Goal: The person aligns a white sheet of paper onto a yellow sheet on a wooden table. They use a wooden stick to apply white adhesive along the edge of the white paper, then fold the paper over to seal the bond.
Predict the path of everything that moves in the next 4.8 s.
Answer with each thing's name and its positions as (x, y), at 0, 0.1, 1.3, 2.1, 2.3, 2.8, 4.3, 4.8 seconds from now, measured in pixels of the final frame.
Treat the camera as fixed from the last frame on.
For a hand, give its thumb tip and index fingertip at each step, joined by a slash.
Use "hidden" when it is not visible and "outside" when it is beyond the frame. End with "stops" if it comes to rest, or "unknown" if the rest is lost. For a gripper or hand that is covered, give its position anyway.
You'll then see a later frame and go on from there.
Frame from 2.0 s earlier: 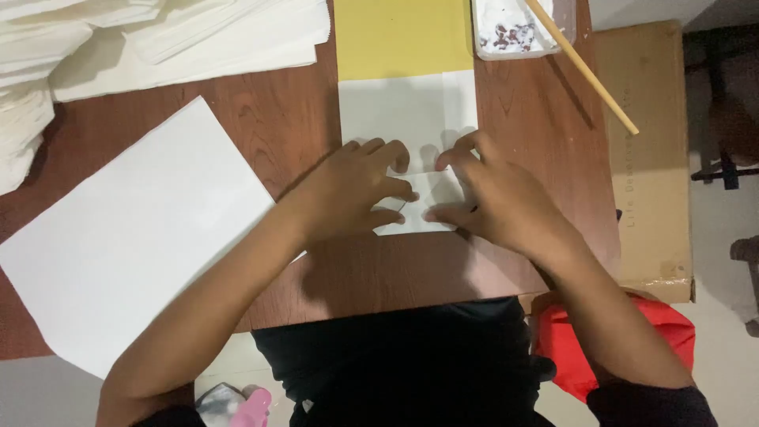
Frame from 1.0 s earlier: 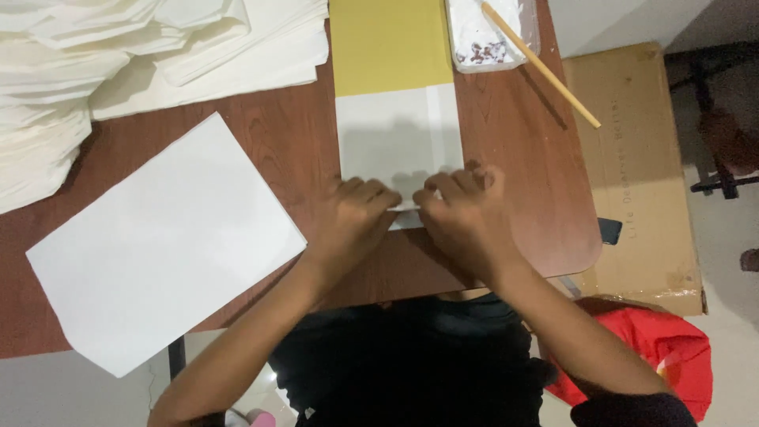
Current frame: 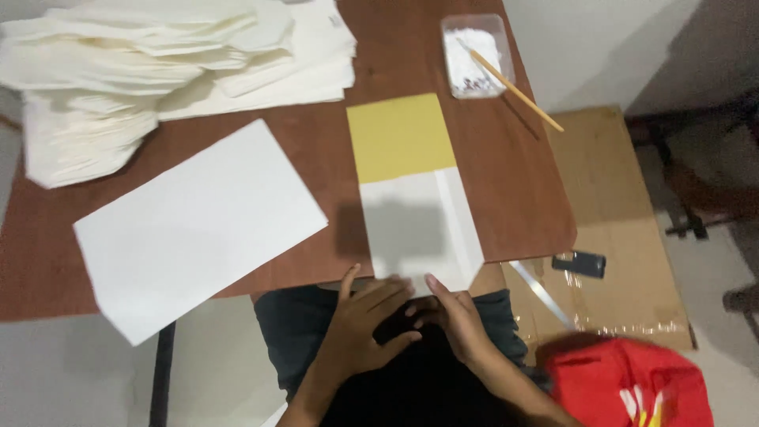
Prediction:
yellow cardboard template: (403, 152) (398, 158) (90, 382) (331, 185) (368, 150) (383, 144) stops
folded white paper bag: (420, 234) (421, 242) (293, 340) (507, 101) (519, 100) (406, 94) hidden hidden
white paper sheet: (199, 228) (199, 228) (199, 228) (199, 228) (199, 228) (199, 228) (199, 228) (210, 213)
left hand: (420, 331)/(414, 289) (416, 344)/(410, 298) outside (259, 156)/(250, 147) (321, 109)/(302, 108) (382, 178)/(367, 214) (261, 181)/(234, 147) (265, 251)/(257, 230)
right hand: (428, 278)/(406, 295) (426, 279)/(419, 270) (359, 355)/(376, 369) (495, 181)/(481, 196) (494, 181)/(481, 207) (431, 172)/(436, 206) (443, 182)/(433, 185) (404, 246)/(402, 199)

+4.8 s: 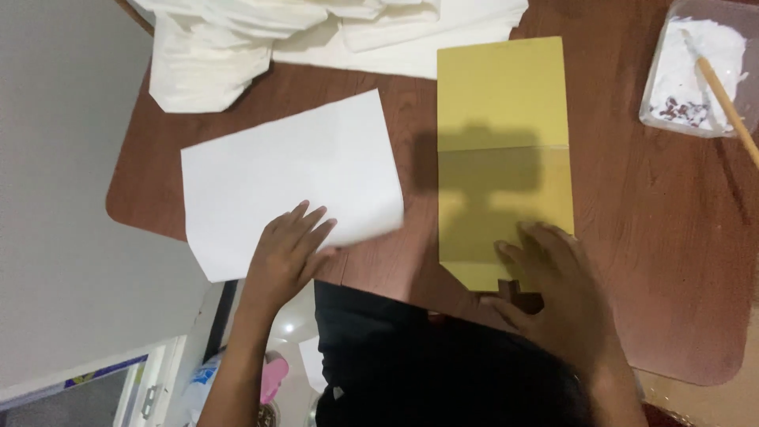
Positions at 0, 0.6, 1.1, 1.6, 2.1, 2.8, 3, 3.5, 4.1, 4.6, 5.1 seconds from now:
yellow cardboard template: (504, 164) (501, 164) (496, 164) (579, 174) (687, 175) (581, 157) (534, 155) (513, 170) (516, 161) (512, 148) (521, 146)
white paper sheet: (292, 184) (273, 182) (299, 167) (268, 153) (389, 200) (448, 205) (448, 205) (448, 205) (427, 202) (436, 207) (447, 211)
stack of flat white sheets: (289, 186) (289, 186) (289, 186) (289, 186) (289, 186) (289, 186) (292, 188) (269, 182) stops
left hand: (333, 249)/(331, 225) (311, 233)/(276, 248) (270, 205)/(276, 217) (245, 198)/(230, 162) (443, 299)/(439, 288) (431, 237)/(444, 204) (312, 216)/(277, 182) (318, 226)/(314, 190) (388, 268)/(382, 229) stops
right hand: (485, 302)/(503, 248) (491, 296)/(494, 266) (508, 275)/(500, 263) (629, 280)/(618, 261) (675, 295)/(709, 256) (620, 320)/(603, 309) (571, 284)/(551, 271) (542, 282)/(526, 269) (531, 280)/(534, 282) (516, 278)/(532, 266) (561, 279)/(538, 263)

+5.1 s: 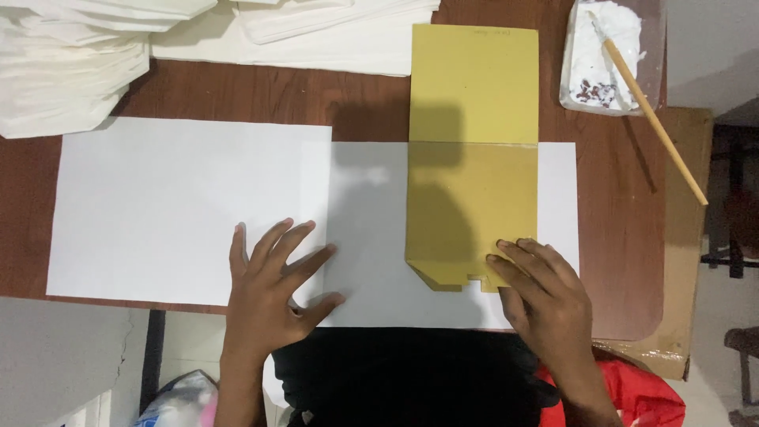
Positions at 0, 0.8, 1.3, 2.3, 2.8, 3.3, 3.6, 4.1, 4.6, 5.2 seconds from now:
yellow cardboard template: (473, 158) (482, 162) (478, 163) (476, 165) (487, 105) stops
white paper sheet: (401, 235) (409, 237) (403, 238) (393, 243) (395, 242) (415, 279) (472, 243) (463, 243) (469, 237) (469, 246)
left hand: (344, 292)/(331, 253) (344, 292)/(334, 253) (344, 293)/(333, 254) (292, 274)/(282, 250) (323, 310)/(332, 347) (417, 364)/(415, 338) (488, 353)/(464, 354) (491, 355)/(464, 341) (439, 239)/(463, 182) (435, 253)/(463, 184)
right hand: (513, 271)/(491, 260) (526, 277)/(498, 266) (510, 278)/(489, 269) (489, 302)/(487, 273) (491, 301)/(489, 289) (493, 307)/(495, 293) (517, 302)/(508, 281) (522, 289)/(506, 276) (517, 278)/(509, 269) (545, 266)/(545, 224)

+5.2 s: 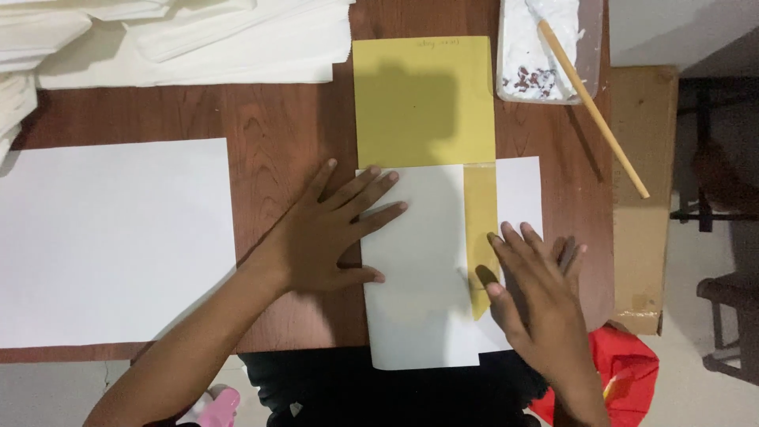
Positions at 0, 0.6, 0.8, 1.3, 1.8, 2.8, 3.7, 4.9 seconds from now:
white paper sheet: (421, 263) (422, 260) (423, 258) (424, 257) (424, 257) (432, 242) (433, 255) (434, 249)
left hand: (384, 278)/(405, 205) (394, 276)/(409, 202) (396, 275)/(410, 201) (397, 273)/(410, 198) (397, 272)/(408, 195) (393, 246)/(406, 192) (396, 242)/(405, 194) (420, 241)/(428, 185)
right hand: (493, 286)/(490, 241) (500, 279)/(484, 245) (499, 279)/(484, 247) (484, 286)/(483, 242) (491, 280)/(476, 249) (387, 375)/(356, 293) (566, 335)/(566, 322) (537, 342)/(535, 355)

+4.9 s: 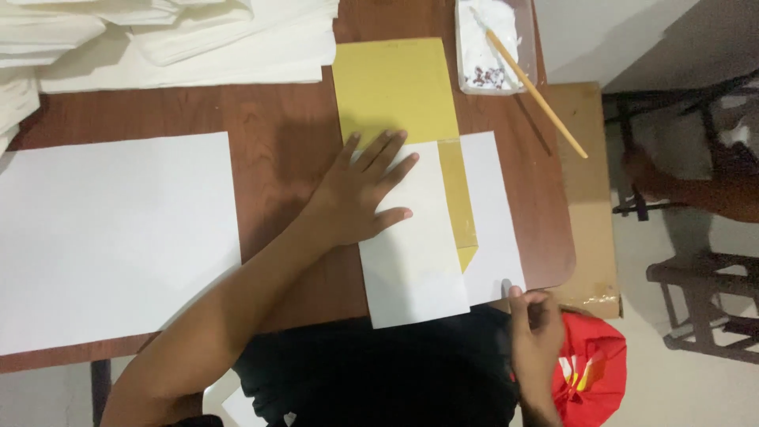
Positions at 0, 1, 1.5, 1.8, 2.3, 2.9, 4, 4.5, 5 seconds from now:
white paper sheet: (417, 231) (402, 239) (408, 238) (412, 235) (410, 234) (410, 236) (401, 225) stops
left hand: (408, 212)/(412, 159) (402, 216)/(405, 159) (402, 217)/(405, 163) (409, 236)/(416, 170) (410, 239)/(417, 170) (409, 240)/(416, 169) (424, 201)/(421, 153) (427, 200)/(416, 153) (421, 191)/(421, 158)
right hand: (517, 290)/(516, 305) (468, 307)/(451, 275) (460, 309)/(441, 283) (480, 313)/(458, 282) (446, 331)/(452, 270) (461, 308)/(442, 285) (467, 302)/(435, 279) (445, 327)/(430, 303) (446, 209)/(443, 161)

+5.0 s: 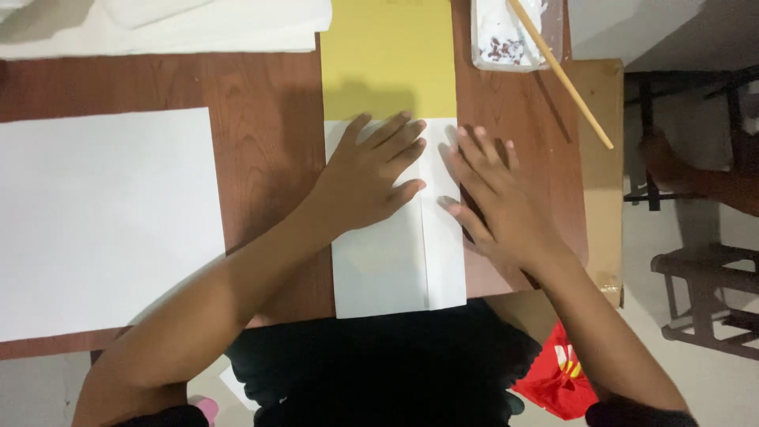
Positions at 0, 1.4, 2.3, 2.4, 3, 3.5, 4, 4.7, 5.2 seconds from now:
left hand: (422, 183)/(423, 145) (413, 168)/(418, 145) (408, 169)/(419, 146) (407, 168)/(418, 142) (392, 165)/(402, 137) (393, 171)/(403, 132) (391, 168)/(396, 138) (382, 167)/(399, 133) (394, 176)/(402, 125)
right hand: (449, 206)/(447, 151) (458, 275)/(440, 191) (413, 393)/(405, 360) (417, 373)/(409, 359) (408, 302)/(406, 280) (409, 313)/(425, 277) (501, 292)/(518, 271) (555, 255)/(550, 236) (652, 103)/(620, 100)

